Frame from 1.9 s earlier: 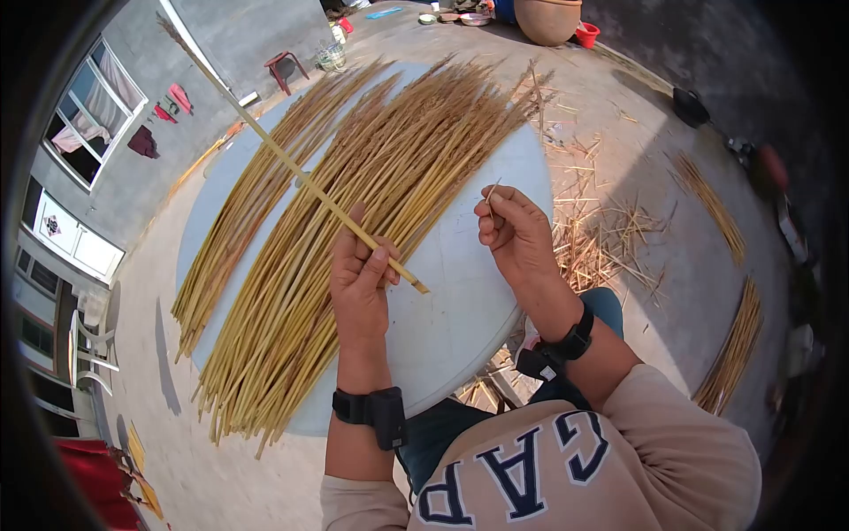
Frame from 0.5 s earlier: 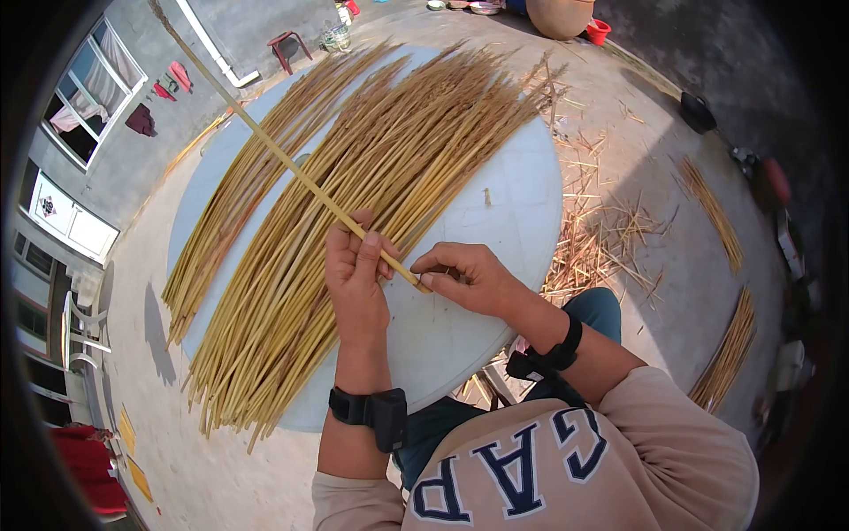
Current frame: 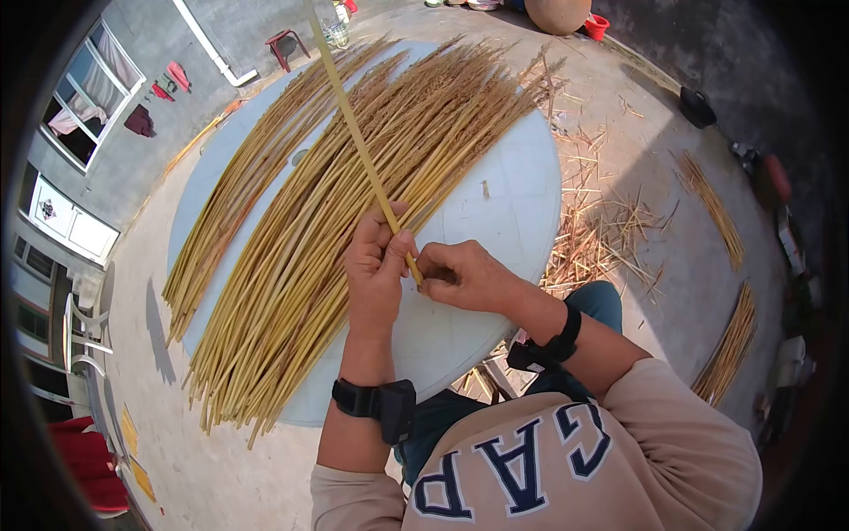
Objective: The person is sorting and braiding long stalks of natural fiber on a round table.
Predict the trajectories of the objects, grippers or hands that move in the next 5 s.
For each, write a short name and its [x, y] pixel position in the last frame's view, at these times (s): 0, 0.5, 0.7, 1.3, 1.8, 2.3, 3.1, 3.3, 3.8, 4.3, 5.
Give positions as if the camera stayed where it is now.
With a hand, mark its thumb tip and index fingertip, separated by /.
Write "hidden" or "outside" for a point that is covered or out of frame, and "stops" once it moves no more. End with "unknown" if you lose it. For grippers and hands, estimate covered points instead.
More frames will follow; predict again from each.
yellow reed stalk: [348, 114] [383, 115] [380, 117] [329, 130] [323, 131] [290, 143] [362, 87] [359, 76] [228, 180] [216, 208] hidden
left hand: [403, 228]/[397, 207] [423, 238]/[416, 205] [423, 235]/[416, 205] [392, 230]/[387, 200] [388, 229]/[385, 200] [386, 229]/[381, 200] [378, 229]/[389, 217] [369, 223]/[385, 226] [193, 331]/[200, 331] [186, 343]/[178, 332] [182, 316]/[182, 309]
right hand: [430, 285]/[424, 276] [434, 283]/[428, 273] [434, 282]/[427, 270] [419, 280]/[423, 279] [422, 286]/[429, 283] [426, 268]/[433, 274] [442, 236]/[441, 239] [435, 243]/[435, 245] [429, 258]/[430, 258] [427, 260]/[429, 260] [416, 258]/[418, 263]

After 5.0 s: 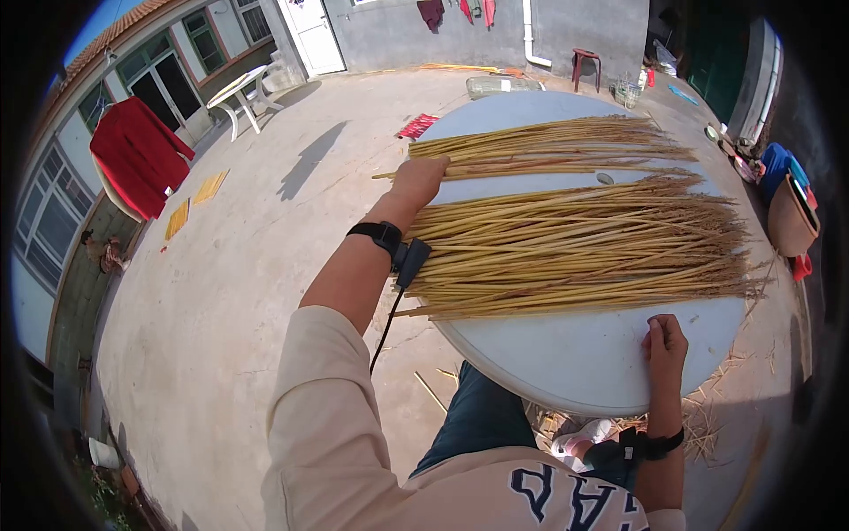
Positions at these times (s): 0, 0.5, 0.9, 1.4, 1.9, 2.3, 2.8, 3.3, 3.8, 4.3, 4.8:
brownish reed stalk: [544, 162] [602, 77] [704, 180] [707, 179] [720, 165] [707, 187] [714, 221] [716, 273] [738, 279] [739, 253] [687, 177]
long reddish husk strip: hidden hidden hidden hidden hidden hidden hidden hidden hidden [712, 290] [723, 370]
left hand: [435, 177]/[441, 173] [507, 171]/[511, 172] [642, 294]/[646, 294] [641, 284]/[644, 286] [638, 288]/[642, 285] [641, 288]/[639, 285] [647, 318]/[640, 309] [652, 328]/[667, 301] [648, 330]/[643, 318] [650, 329]/[646, 327] [644, 285]/[644, 291]
right hand: [650, 320]/[645, 323] [647, 316]/[643, 321] [659, 325]/[659, 324] [686, 339]/[700, 325] [679, 340]/[691, 315] [733, 350]/[739, 342] [664, 296]/[659, 289] [670, 313]/[664, 315] [664, 322]/[660, 316] [660, 325]/[655, 317] [666, 350]/[665, 346]

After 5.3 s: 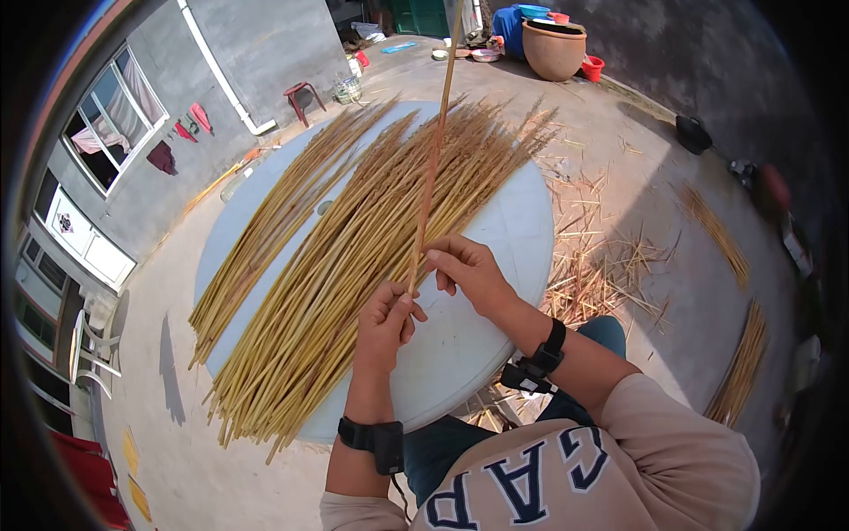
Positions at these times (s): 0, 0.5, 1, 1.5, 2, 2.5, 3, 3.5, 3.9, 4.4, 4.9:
brownish reed stalk: [439, 137] [513, 165] [499, 147] [369, 136] [403, 140] [435, 199] [439, 202] [387, 186] [344, 140] [496, 131] [522, 143]
short reddish husk strip: hidden hidden [469, 212] [435, 213] hidden hidden hidden hidden hidden hidden hidden
short pale husk strip: hidden hidden hidden hidden hidden hidden hidden [449, 262] [540, 196] hidden hidden
left hand: [407, 295]/[415, 295] [416, 301]/[410, 293] [420, 300]/[425, 303] [375, 286]/[387, 290] [393, 287]/[405, 292] [420, 300]/[409, 301] [422, 297]/[417, 297] [402, 287]/[404, 288] [378, 288]/[388, 285] [424, 303]/[424, 306] [414, 304]/[416, 305]
right hand: [436, 252]/[428, 253] [449, 262]/[442, 265] [450, 263]/[445, 265] [463, 251]/[456, 255] [471, 225]/[460, 227] [426, 255]/[432, 272] [431, 257]/[436, 273] [423, 285]/[429, 293] [539, 188]/[534, 207] [465, 230]/[457, 239] [475, 227]/[470, 239]

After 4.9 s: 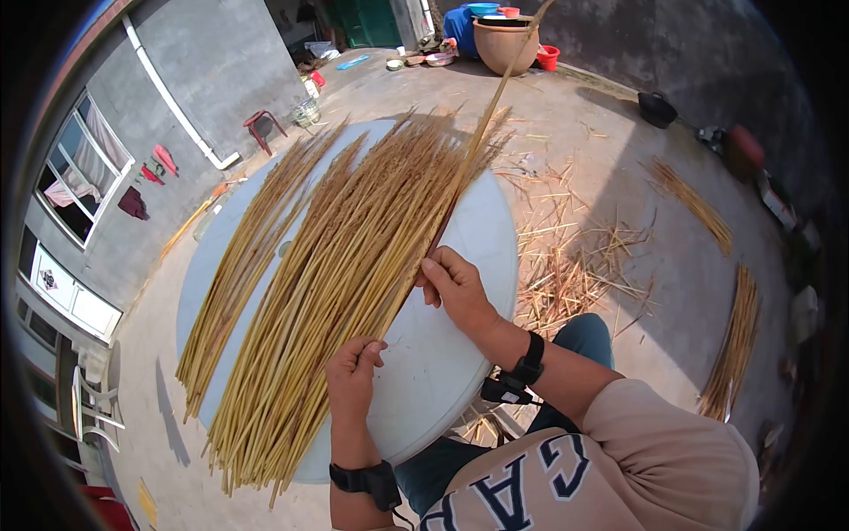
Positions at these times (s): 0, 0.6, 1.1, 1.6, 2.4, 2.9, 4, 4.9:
brownish reed stalk: [467, 162] [251, 202] [262, 181] [204, 257] [216, 333] [218, 342] [224, 312] [224, 316]
dark reddish husk strip: [439, 236] [435, 271] hidden hidden hidden hidden hidden hidden
left hand: [376, 346]/[380, 346] [310, 335]/[328, 330] [319, 335]/[330, 333] [333, 340]/[332, 333] [302, 350]/[301, 337] [305, 355]/[305, 346] [339, 342]/[342, 329] [337, 346]/[345, 335]
right hand: [426, 262]/[423, 273] [439, 256]/[439, 270] [541, 195]/[522, 197] [370, 367]/[371, 347] [380, 358]/[390, 354] [381, 355]/[397, 354] [381, 350]/[389, 347] [380, 349]/[391, 355]

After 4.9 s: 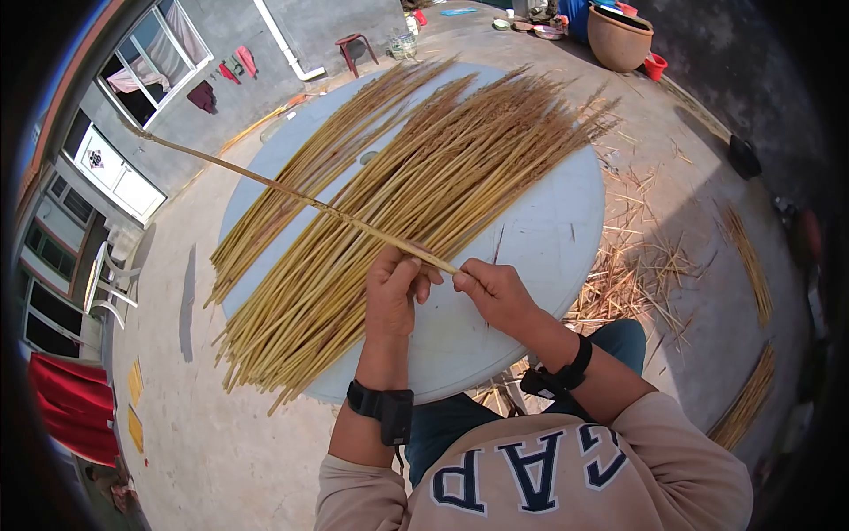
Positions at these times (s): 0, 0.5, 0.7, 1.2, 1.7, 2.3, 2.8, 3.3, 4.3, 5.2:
brownish reed stalk: [300, 196] [299, 196] [303, 177] [457, 83] [296, 178] [502, 102] [534, 118] [433, 94] [462, 158] [370, 119]
left hand: [413, 259]/[425, 250] [417, 258]/[430, 256] [424, 258]/[436, 258] [438, 273]/[448, 275] [431, 255]/[430, 234] [452, 267]/[462, 262] [457, 262]/[459, 277] [444, 254]/[448, 261] [445, 258]/[459, 268] [403, 242]/[421, 235]
right hand: [457, 276]/[463, 287] [459, 274]/[464, 290] [464, 266]/[467, 292] [518, 224]/[501, 247] [449, 276]/[450, 284] [458, 224]/[456, 231] [475, 220]/[478, 233] [488, 213]/[489, 232] [462, 229]/[465, 237] [590, 151]/[553, 151]

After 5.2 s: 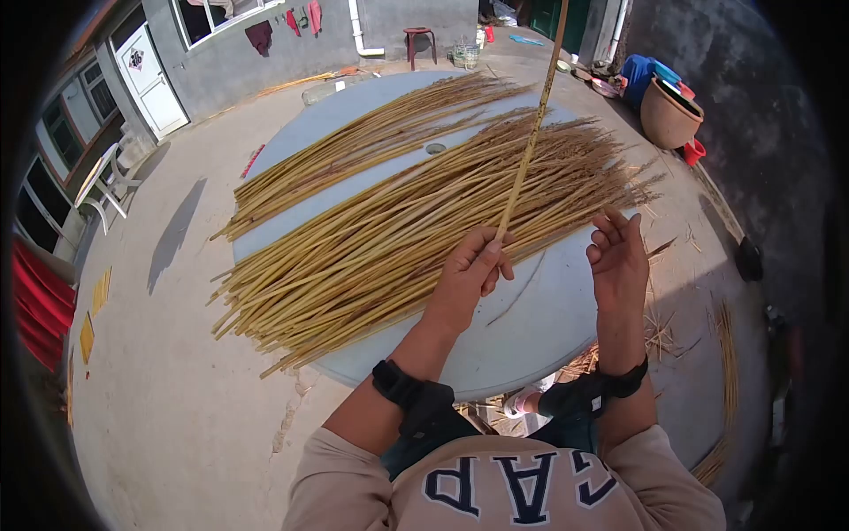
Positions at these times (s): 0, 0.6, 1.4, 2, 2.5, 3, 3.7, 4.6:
brownish reed stalk: [540, 117] [662, 188] [650, 183] [653, 183] [569, 104] [641, 164] [637, 163] [686, 241]
small pale husk sliver: hidden hidden hidden hidden [549, 270] [575, 277] hidden hidden
left hand: [522, 238]/[536, 238] [554, 279]/[551, 269] [549, 274]/[549, 282] [557, 285]/[553, 260] [534, 246]/[545, 243] [558, 273]/[561, 265] [553, 259]/[562, 257] [548, 279]/[543, 282]
right hand: [688, 232]/[660, 218] [566, 265]/[562, 266] [565, 271]/[559, 265] [566, 275]/[561, 273] [570, 272]/[567, 272] [589, 277]/[588, 278] [679, 254]/[662, 248] [579, 274]/[570, 268]

